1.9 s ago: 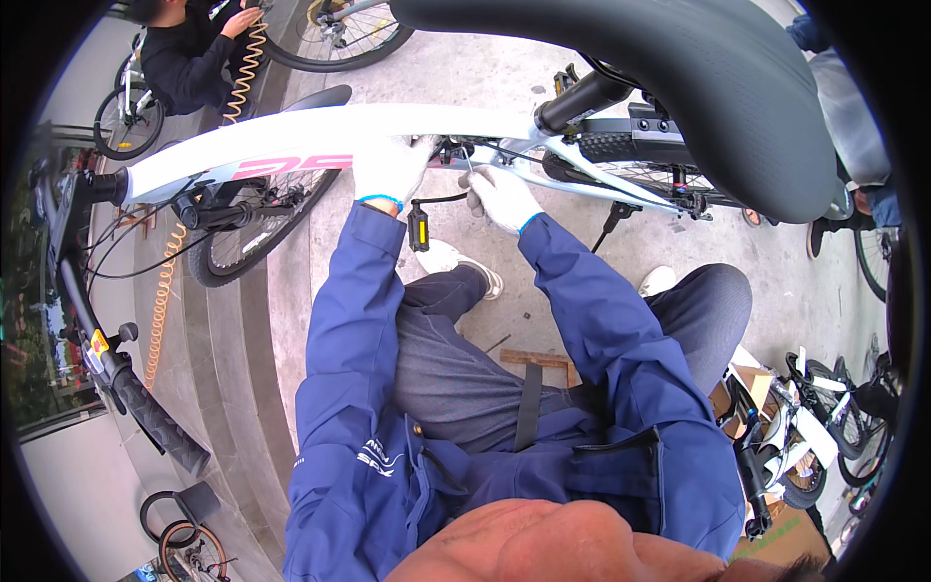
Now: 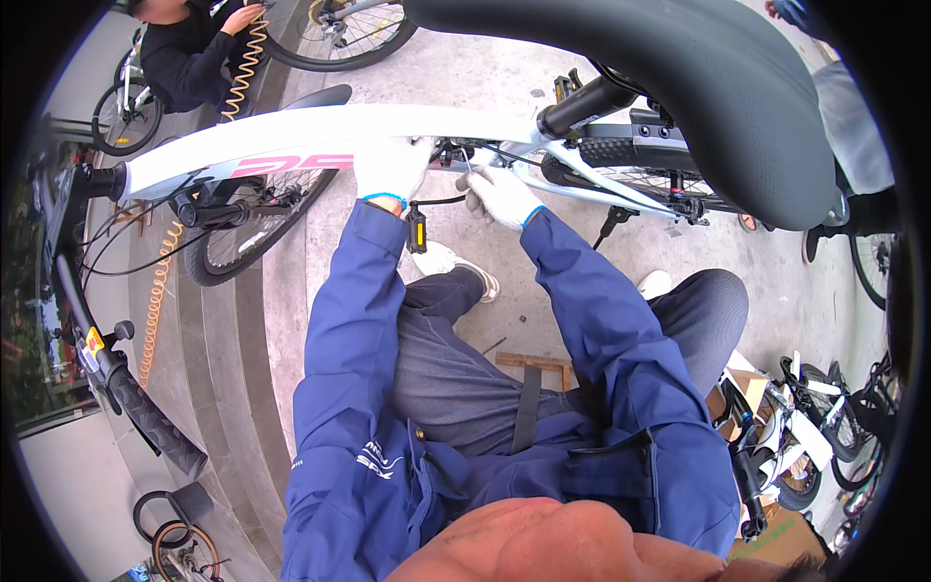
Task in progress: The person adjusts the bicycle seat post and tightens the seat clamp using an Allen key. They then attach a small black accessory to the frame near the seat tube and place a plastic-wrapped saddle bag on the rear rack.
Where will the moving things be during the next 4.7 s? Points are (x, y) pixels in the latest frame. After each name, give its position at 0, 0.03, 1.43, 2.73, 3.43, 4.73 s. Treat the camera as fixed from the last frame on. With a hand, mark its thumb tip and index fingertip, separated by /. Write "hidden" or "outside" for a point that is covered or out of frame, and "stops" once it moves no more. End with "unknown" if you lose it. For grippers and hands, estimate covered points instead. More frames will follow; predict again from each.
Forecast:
black oval SPX bike bag: hidden hidden hidden hidden (631, 349) (683, 335)
clear plastic wrapper: hidden hidden hidden hidden (623, 341) (670, 293)
left hand: (434, 134)/(421, 124) (433, 134)/(421, 124) (435, 127)/(420, 116) (512, 203)/(503, 191) (522, 253)/(520, 239) (635, 341)/(649, 276)
right hand: (472, 177)/(462, 191) (473, 176)/(465, 189) (548, 319)/(550, 321) (678, 407)/(677, 401) (627, 368)/(639, 373) (768, 329)/(772, 300)

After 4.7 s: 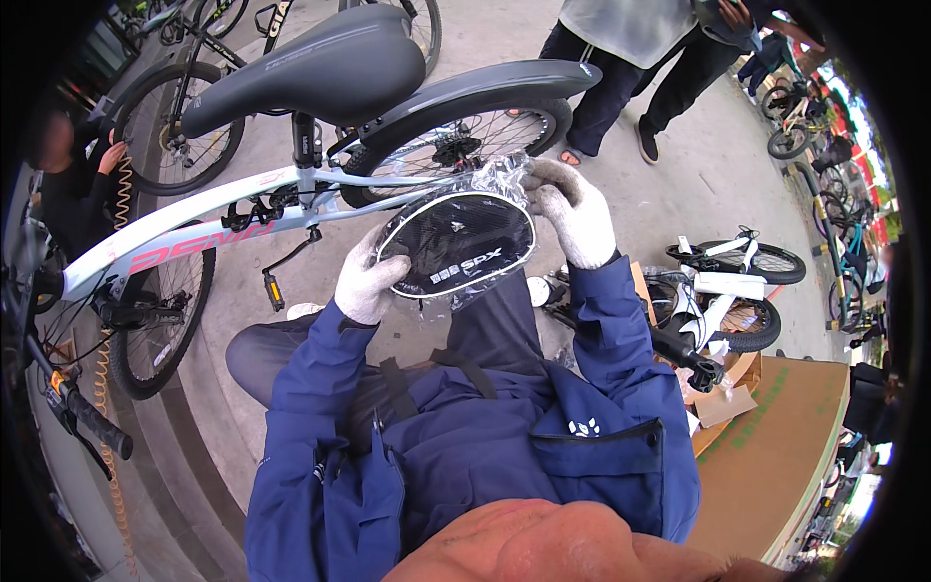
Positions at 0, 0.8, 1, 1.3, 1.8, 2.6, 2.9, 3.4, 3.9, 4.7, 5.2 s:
black oval SPX bike bag: (457, 243) (425, 242) (435, 242) (452, 261) (585, 231) (470, 256) (413, 241) (396, 245) (295, 238) (296, 262) (335, 263)
clear plastic wrapper: (465, 233) (446, 237) (452, 237) (452, 257) (410, 216) (743, 331) (724, 379) (715, 371) (715, 371) hidden hidden
left hand: (406, 263)/(411, 220) (382, 240)/(377, 220) (388, 243)/(381, 218) (386, 239)/(393, 216) (323, 200)/(324, 194) (419, 232)/(443, 210) (362, 221)/(387, 201) (332, 236)/(358, 209) (229, 268)/(258, 251) (268, 264)/(265, 248) (304, 250)/(284, 240)
right hand: (538, 195)/(531, 174) (520, 191)/(508, 208) (525, 186)/(505, 177) (508, 272)/(510, 230) (612, 268)/(586, 239) (729, 337)/(745, 340) (739, 385)/(756, 386) (507, 282)/(516, 238) (336, 261)/(329, 251) (342, 232)/(328, 210) (351, 224)/(363, 191)

